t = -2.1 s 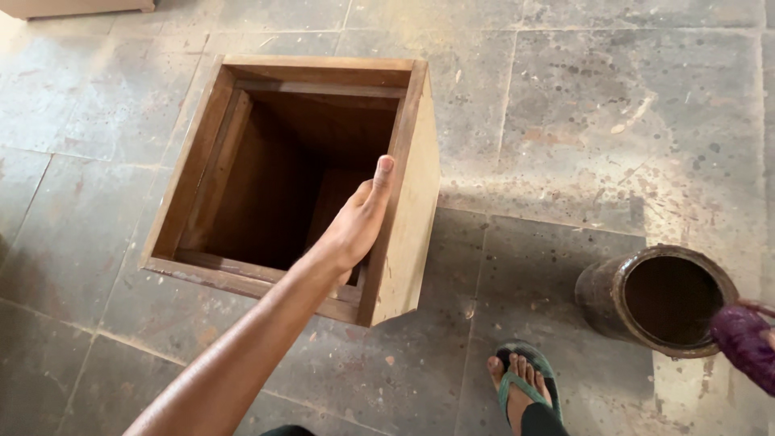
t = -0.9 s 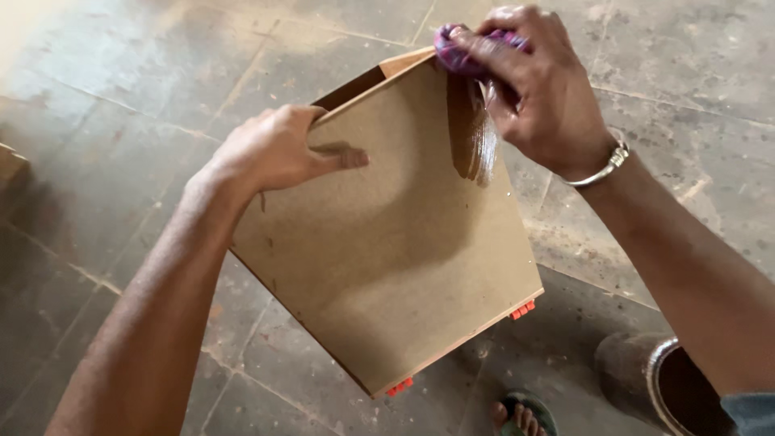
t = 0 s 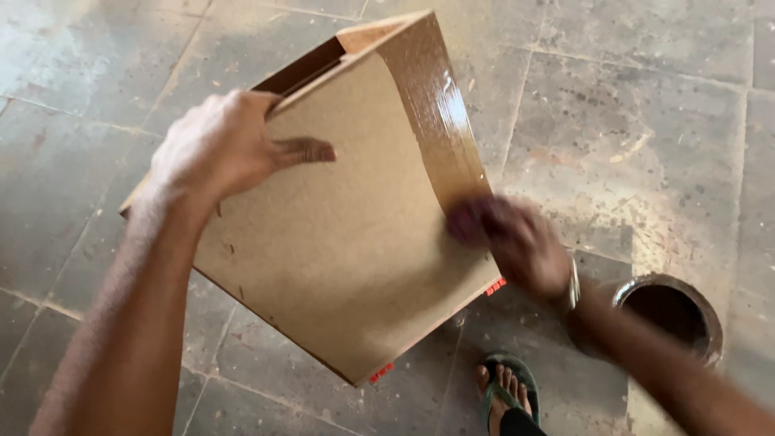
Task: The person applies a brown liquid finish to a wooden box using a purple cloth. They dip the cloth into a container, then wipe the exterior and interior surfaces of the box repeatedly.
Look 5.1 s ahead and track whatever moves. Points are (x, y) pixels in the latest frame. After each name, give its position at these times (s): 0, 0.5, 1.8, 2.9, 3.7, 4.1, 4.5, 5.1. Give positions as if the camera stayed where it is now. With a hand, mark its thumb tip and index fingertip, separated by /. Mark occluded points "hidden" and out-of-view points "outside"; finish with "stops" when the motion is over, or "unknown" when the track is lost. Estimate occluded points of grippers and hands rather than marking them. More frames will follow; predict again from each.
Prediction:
wooden box: (337, 200) (340, 202) (333, 194) (333, 210) (355, 197) (351, 200) (354, 194) (344, 195)
purple cloth: (475, 220) (451, 159) (470, 303) (415, 326) (322, 338) (278, 321) (149, 212) (168, 223)
left hand: (341, 166)/(289, 127) (330, 150)/(274, 111) (308, 132)/(254, 97) (324, 135)/(302, 113) (301, 99)/(316, 114) (268, 54)/(313, 100) (239, 17)/(309, 81) (232, 18)/(304, 88)
right hand: (493, 238)/(477, 222) (485, 194)/(457, 174) (463, 333)/(445, 312) (428, 352)/(404, 336) (337, 335)/(305, 353) (297, 324)/(257, 331) (197, 232)/(161, 221) (232, 227)/(182, 205)

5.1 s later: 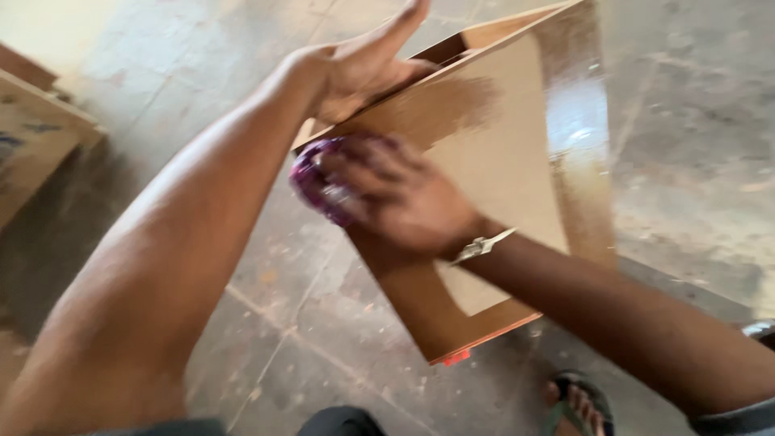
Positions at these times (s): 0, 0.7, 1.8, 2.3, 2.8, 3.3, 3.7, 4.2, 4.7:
wooden box: (472, 179) (468, 183) (465, 179) (471, 184) (474, 183) (466, 179) (452, 181) (465, 185) (466, 189)
purple cloth: (331, 178) (568, 291) (448, 72) (432, 195) (460, 337) (413, 302) (598, 277) (563, 57) (542, 176)
left hand: (421, 3)/(448, 76) (454, 42)/(434, 52) (438, 26)/(438, 4) (420, 19)/(435, 51) (413, 13)/(445, 53) (435, 25)/(440, 75) (453, 58)/(428, 75) (467, 77)/(442, 88) (459, 70)/(420, 109)
right hand: (376, 191)/(348, 164) (581, 310)/(552, 289) (457, 127)/(440, 97) (459, 211)/(439, 197) (461, 340)/(444, 322) (418, 316)/(396, 303) (600, 298)/(589, 276) (601, 115)/(570, 81) (555, 184)/(541, 166)

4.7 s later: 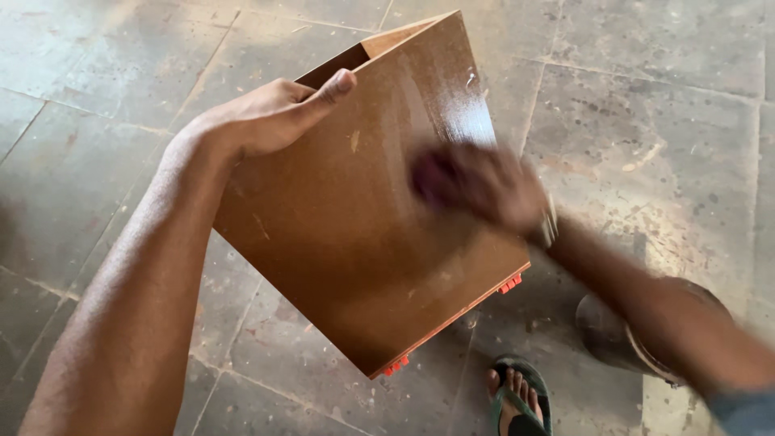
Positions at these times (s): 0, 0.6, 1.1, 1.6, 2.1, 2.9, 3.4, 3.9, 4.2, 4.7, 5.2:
wooden box: (373, 196) (377, 193) (378, 195) (393, 225) (360, 217) (360, 192) (324, 219) (272, 216) (250, 193) (228, 184) (216, 182)
purple cloth: (441, 177) (435, 283) (398, 296) (686, 320) (701, 336) (726, 362) (756, 394) (692, 303) (456, 164) (243, 27) (275, 41)
left hand: (344, 86)/(322, 123) (337, 62)/(324, 71) (343, 77)/(336, 91) (435, 307)/(411, 190) (363, 392)/(358, 276) (466, 261)/(424, 172) (375, 307)/(359, 223) (212, 258)/(215, 187) (174, 143)/(139, 156) (165, 87)/(135, 139) (170, 88)/(137, 141)
right hand: (454, 183)/(438, 167) (441, 287)/(423, 280) (412, 307)/(390, 291) (688, 332)/(693, 310) (638, 329)/(642, 332) (738, 343)/(717, 342) (756, 369)/(747, 349) (700, 269)/(663, 246) (477, 153)/(455, 138) (272, 55)/(229, 21) (300, 73)/(268, 45)

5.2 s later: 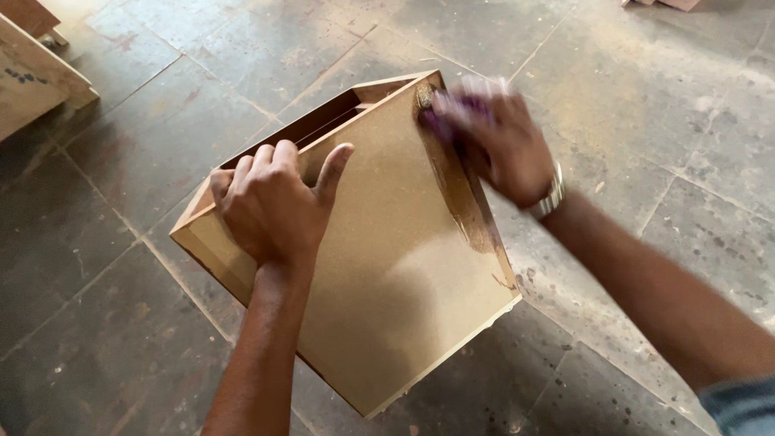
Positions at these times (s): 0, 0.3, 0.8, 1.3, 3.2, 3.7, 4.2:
wooden box: (354, 242) (356, 239) (356, 240) (364, 246) hidden (371, 247) (377, 240)
purple cloth: (454, 113) (485, 194) (477, 195) (472, 174) (344, 364) outside hidden
right hand: (461, 147)/(448, 118) (482, 200)/(468, 176) (487, 212)/(474, 201) (488, 199)/(479, 175) (351, 382)/(325, 367) outside outside

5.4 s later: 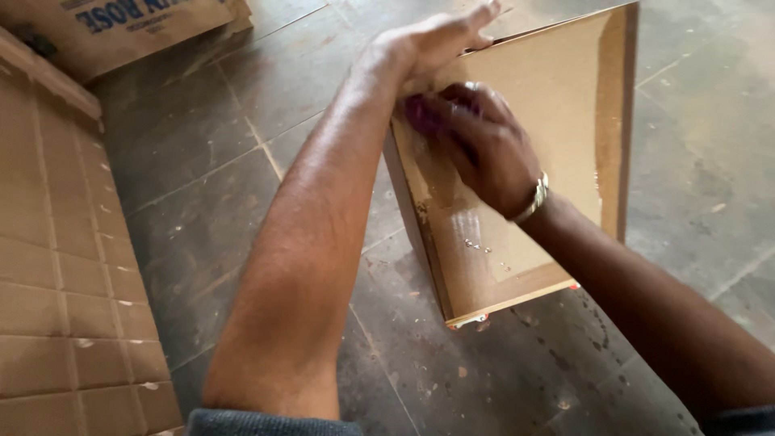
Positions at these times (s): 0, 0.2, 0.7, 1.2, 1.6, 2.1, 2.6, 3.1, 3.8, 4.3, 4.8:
purple cloth: (432, 114) (444, 240) (403, 123) (419, 105) (416, 102) (456, 300) (458, 318) (462, 285) (458, 241) (442, 213) (465, 167)
left hand: (497, 8)/(483, 20) (492, 27)/(489, 31) (483, 35)/(488, 46) (488, 42)/(483, 52) (485, 50)/(478, 59) (482, 80)/(471, 89) unknown
right hand: (448, 148)/(431, 125) (464, 263)/(429, 247) (419, 150)/(398, 130) (418, 135)/(399, 110) (427, 145)/(400, 119) (470, 310)/(441, 293) (466, 314)/(450, 303) (485, 293)/(480, 276) (483, 251)/(474, 232) (459, 226)/(450, 210) (494, 165)/(491, 141)

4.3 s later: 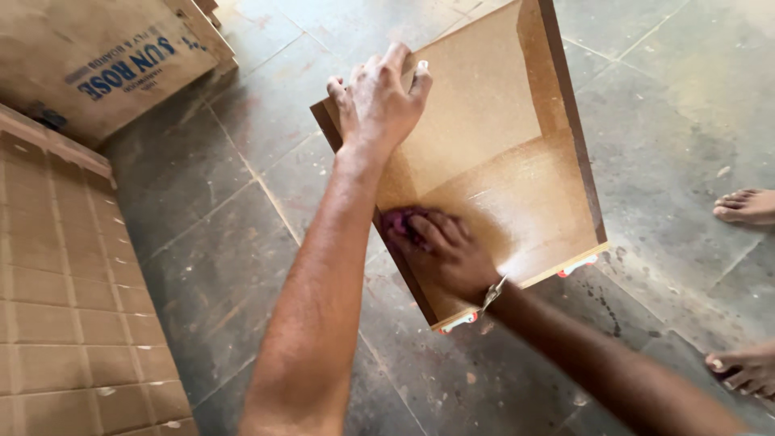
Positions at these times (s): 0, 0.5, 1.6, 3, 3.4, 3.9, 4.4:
wooden box: (470, 163) (473, 168) (480, 172) (473, 164) (467, 163) (463, 161) (453, 167)
purple cloth: (406, 226) (425, 177) (440, 82) (374, 191) (504, 298) (561, 87) (609, 259)
left hand: (422, 67)/(407, 58) (409, 40)/(408, 48) (410, 22)/(411, 61) (424, 26)/(394, 54) (457, 38)/(401, 91) (461, 56)/(402, 102) (452, 61)/(398, 100)
right hand: (425, 237)/(412, 223) (454, 170)/(446, 147) (445, 100)/(445, 74) (386, 225)/(362, 198) (522, 297)/(504, 288) (556, 114)/(552, 68) (613, 273)/(604, 245)

